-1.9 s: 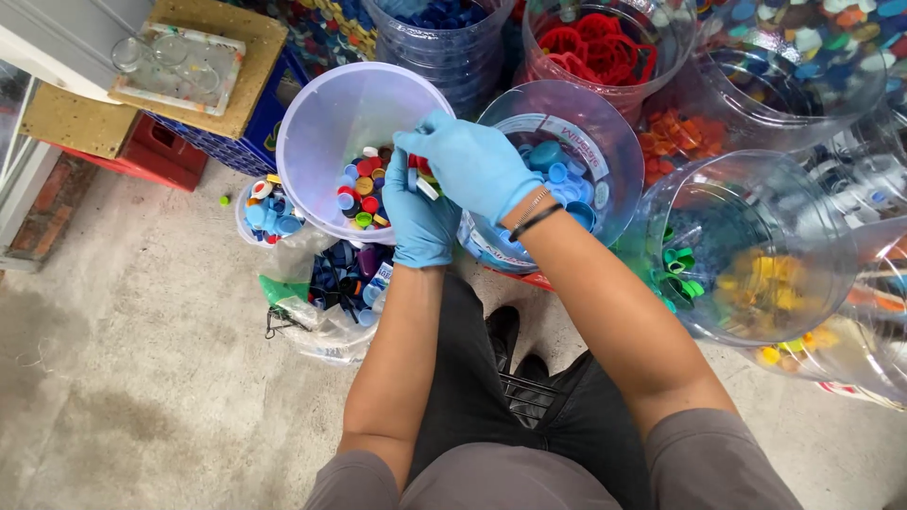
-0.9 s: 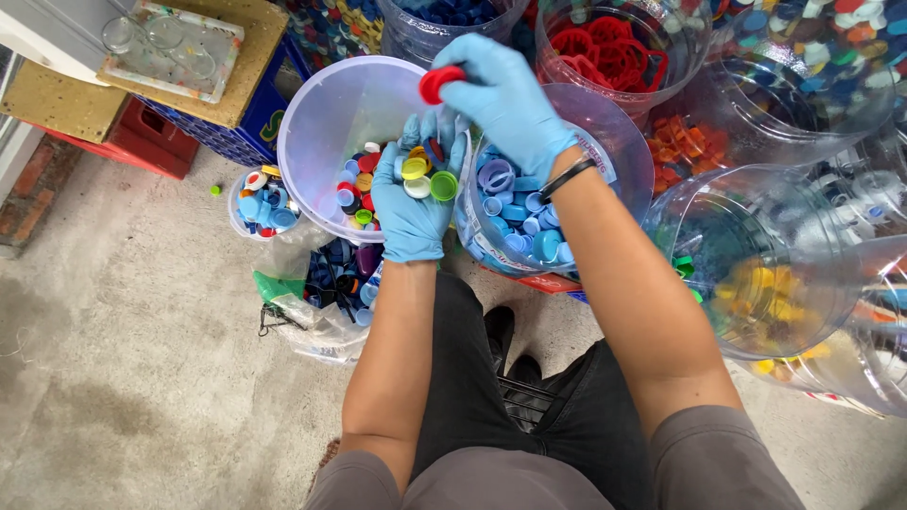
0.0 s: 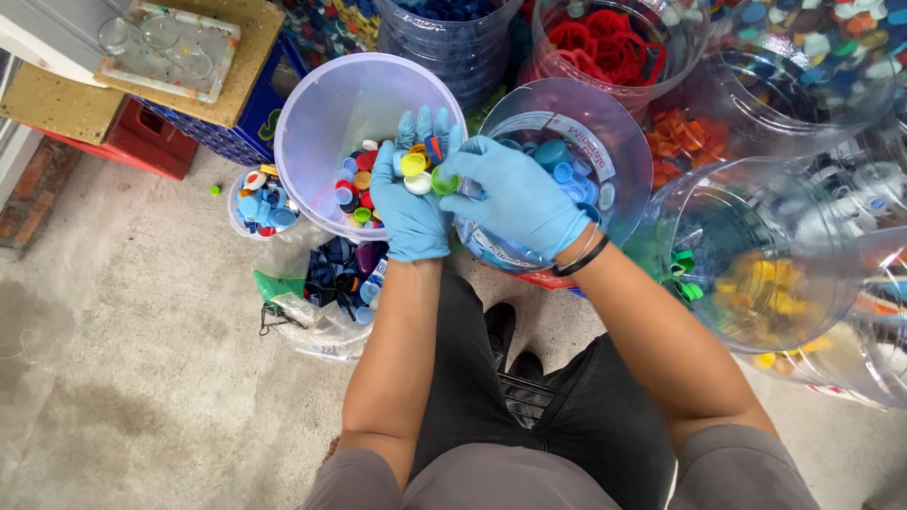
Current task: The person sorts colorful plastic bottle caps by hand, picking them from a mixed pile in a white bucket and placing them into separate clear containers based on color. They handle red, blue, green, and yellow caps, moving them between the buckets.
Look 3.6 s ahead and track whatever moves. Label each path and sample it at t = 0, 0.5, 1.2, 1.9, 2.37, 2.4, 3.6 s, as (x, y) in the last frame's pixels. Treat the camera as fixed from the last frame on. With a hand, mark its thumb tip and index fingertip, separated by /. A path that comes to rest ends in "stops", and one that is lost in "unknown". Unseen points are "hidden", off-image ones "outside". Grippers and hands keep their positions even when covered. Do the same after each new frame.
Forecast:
lime green bottle cap: (444, 180) (519, 186) (560, 213) hidden hidden hidden hidden
yellow-green bottle cap: (414, 164) (495, 195) hidden hidden hidden hidden hidden
white bottle cap: (418, 183) (496, 217) (531, 234) (566, 251) (585, 273) (582, 272) (514, 269)
golden yellow bottle cap: (418, 149) hidden hidden (571, 228) (588, 249) (585, 250) (515, 241)
dark blue cap with red inside: (434, 147) hidden hidden (589, 227) hidden hidden (533, 243)
left hand: (389, 130)/(403, 123) (480, 158)/(507, 139) (537, 180)/(549, 160) (566, 196)/(580, 179) (587, 212)/(604, 201) (584, 214)/(601, 200) (492, 217)/(527, 195)
right hand: (443, 200)/(441, 176) (515, 201)/(515, 186) (551, 233)/(555, 193) (721, 267)/(717, 243) (609, 276)/(600, 233) (601, 275)/(590, 232) (580, 181)/(577, 164)

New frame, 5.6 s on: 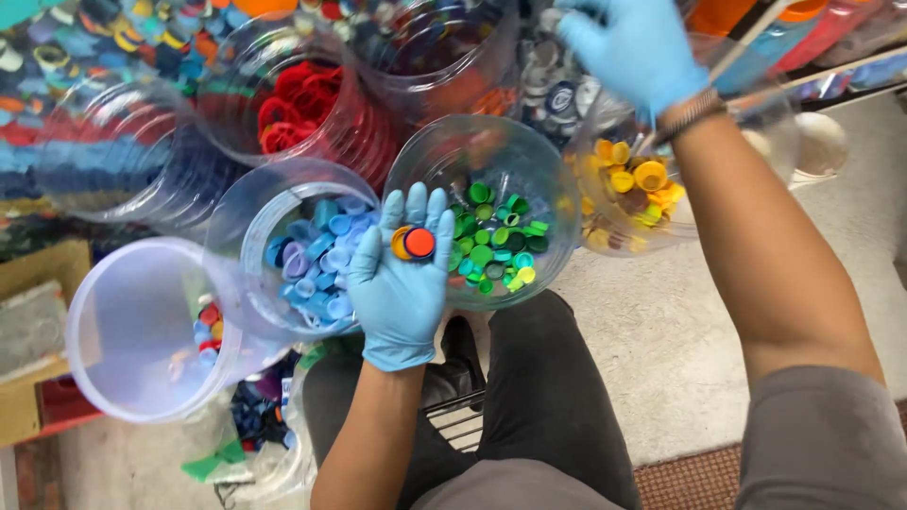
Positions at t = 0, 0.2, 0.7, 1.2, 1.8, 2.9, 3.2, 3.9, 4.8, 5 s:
golden yellow bottle cap: (402, 242) (391, 252) (335, 324) hidden hidden hidden hidden (161, 334) (483, 218) (665, 164)
dark blue cap with red inside: (419, 242) (410, 252) (328, 304) (158, 353) (149, 352) (150, 340) (124, 282) hidden hidden hidden
left hand: (377, 232)/(396, 198) (374, 240)/(388, 201) (320, 300)/(323, 280) (193, 360)/(143, 338) (163, 355)/(130, 350) (169, 340)/(133, 334) (125, 350)/(114, 334) (144, 324)/(126, 306) (262, 322)/(266, 280) (256, 332)/(257, 295)

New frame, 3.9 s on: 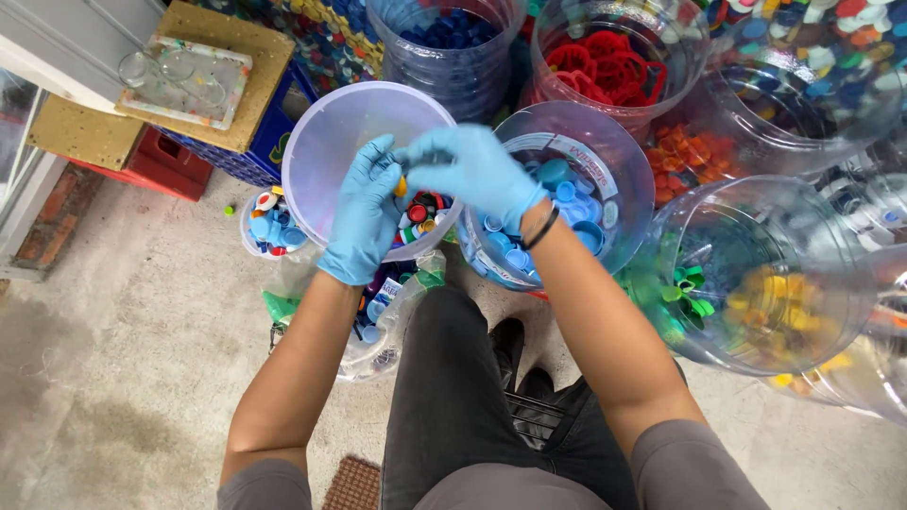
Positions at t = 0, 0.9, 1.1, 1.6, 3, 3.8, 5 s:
golden yellow bottle cap: (401, 186) (841, 302) outside hidden hidden hidden hidden
left hand: (400, 168)/(392, 141) (651, 264)/(659, 229) (618, 265)/(620, 232) (460, 218)/(464, 196) (247, 204)/(274, 186) (254, 207)/(289, 177) (263, 206)/(293, 175)
right hand: (407, 172)/(404, 149) (830, 307)/(858, 286) outside outside (349, 205)/(354, 196) (369, 200)/(368, 198) (398, 195)/(403, 197)

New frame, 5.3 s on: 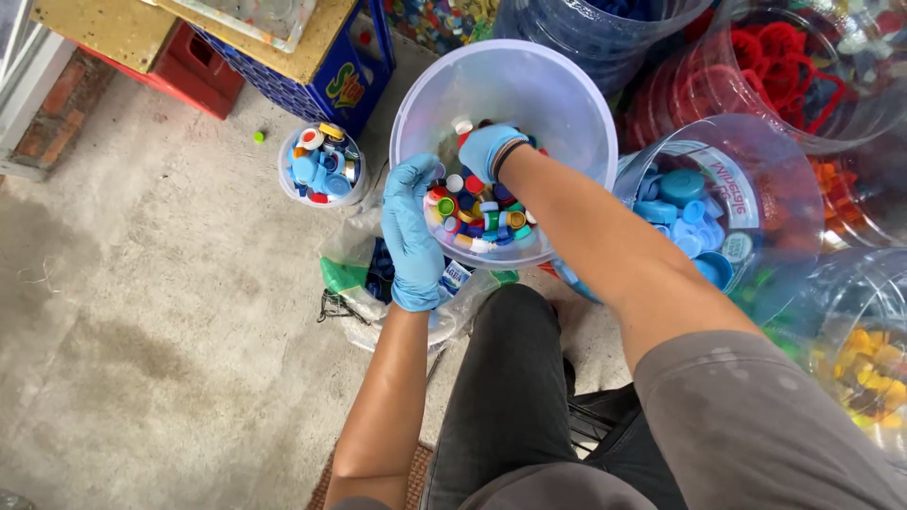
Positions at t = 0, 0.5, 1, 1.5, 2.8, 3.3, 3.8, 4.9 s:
left hand: (394, 199)/(424, 164) (433, 193)/(443, 168) (437, 203)/(444, 175) (421, 216)/(424, 183) (426, 207)/(428, 176) (426, 201)/(426, 172) (515, 185)/(494, 141) (524, 152)/(518, 136)
right hand: (482, 166)/(483, 165) (595, 215)/(584, 205) (692, 268)/(675, 244) (449, 199)/(450, 185) (448, 184)/(462, 176) (445, 189)/(442, 157) (515, 146)/(515, 158) (514, 122)/(509, 121)

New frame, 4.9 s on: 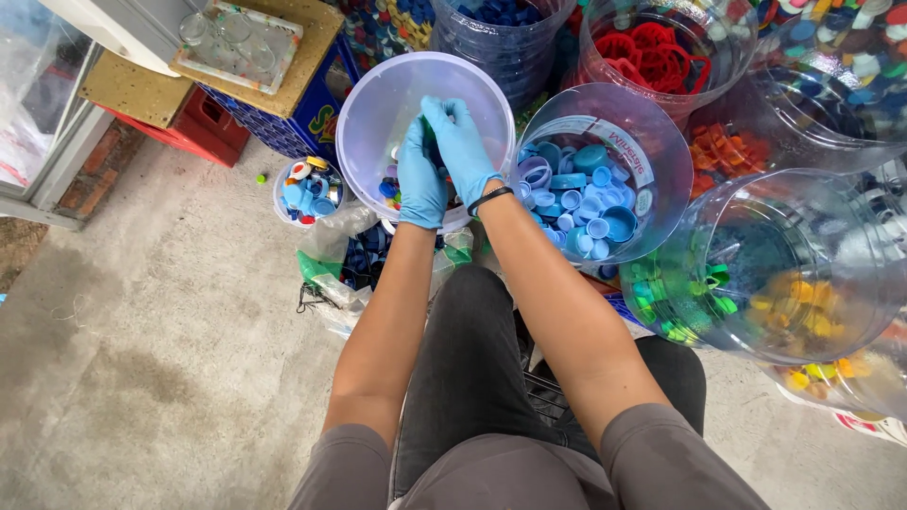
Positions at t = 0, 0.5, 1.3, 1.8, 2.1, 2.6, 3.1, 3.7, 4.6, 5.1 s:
light blue bottle cap: hidden hidden hidden (458, 173) (487, 192) (496, 205) (575, 196) hidden hidden hidden
dark green bottle cap: hidden hidden hidden (461, 188) (473, 194) (492, 203) (511, 212) (575, 234) hidden hidden
pale orange bottle cap: hidden hidden hidden hidden hidden hidden (524, 186) (572, 207) (605, 229) (577, 228)
dark green bottle cap: hidden hidden hidden hidden hidden hidden hidden hidden (610, 257) (589, 254)
left hand: (424, 112)/(424, 106) (456, 145)/(439, 111) (383, 129)/(392, 110) (443, 143)/(472, 135) (465, 165)/(493, 158) (488, 170)/(495, 163) (510, 173)/(518, 175) (563, 191)/(568, 195) (596, 218)/(610, 211) (568, 216)/(581, 208)
right hand: (421, 97)/(427, 105) (451, 96)/(451, 103) (441, 103)/(447, 102) (465, 193)/(469, 145) (496, 211)/(488, 190) (504, 224)/(501, 218) (564, 208)/(574, 206) (584, 254)/(585, 245) (637, 274)/(646, 248) (596, 257)/(610, 242)

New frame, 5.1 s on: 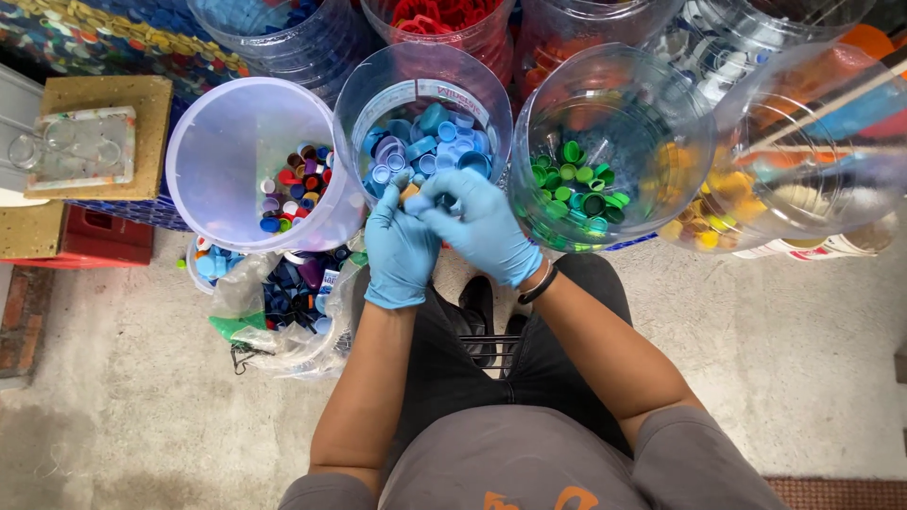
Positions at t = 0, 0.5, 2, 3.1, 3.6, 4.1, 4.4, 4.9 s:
pale orange bottle cap: (410, 191) (389, 203) (831, 154) hidden hidden hidden hidden hidden
dark green bottle cap: (430, 210) (400, 216) (425, 223) (478, 230) (627, 184) hidden hidden hidden
left hand: (395, 184)/(405, 172) (351, 192)/(385, 177) (410, 194)/(431, 180) (410, 189)/(478, 174) (326, 220)/(373, 191) (241, 249)/(247, 229) (211, 218)/(171, 221) (240, 268)/(210, 261)
right hand: (421, 212)/(422, 194) (420, 180)/(408, 152) (841, 155)/(823, 142) (476, 243)/(481, 230) (609, 175)/(620, 167) (565, 164)/(568, 156) (392, 194)/(387, 188) (256, 190)/(252, 166)

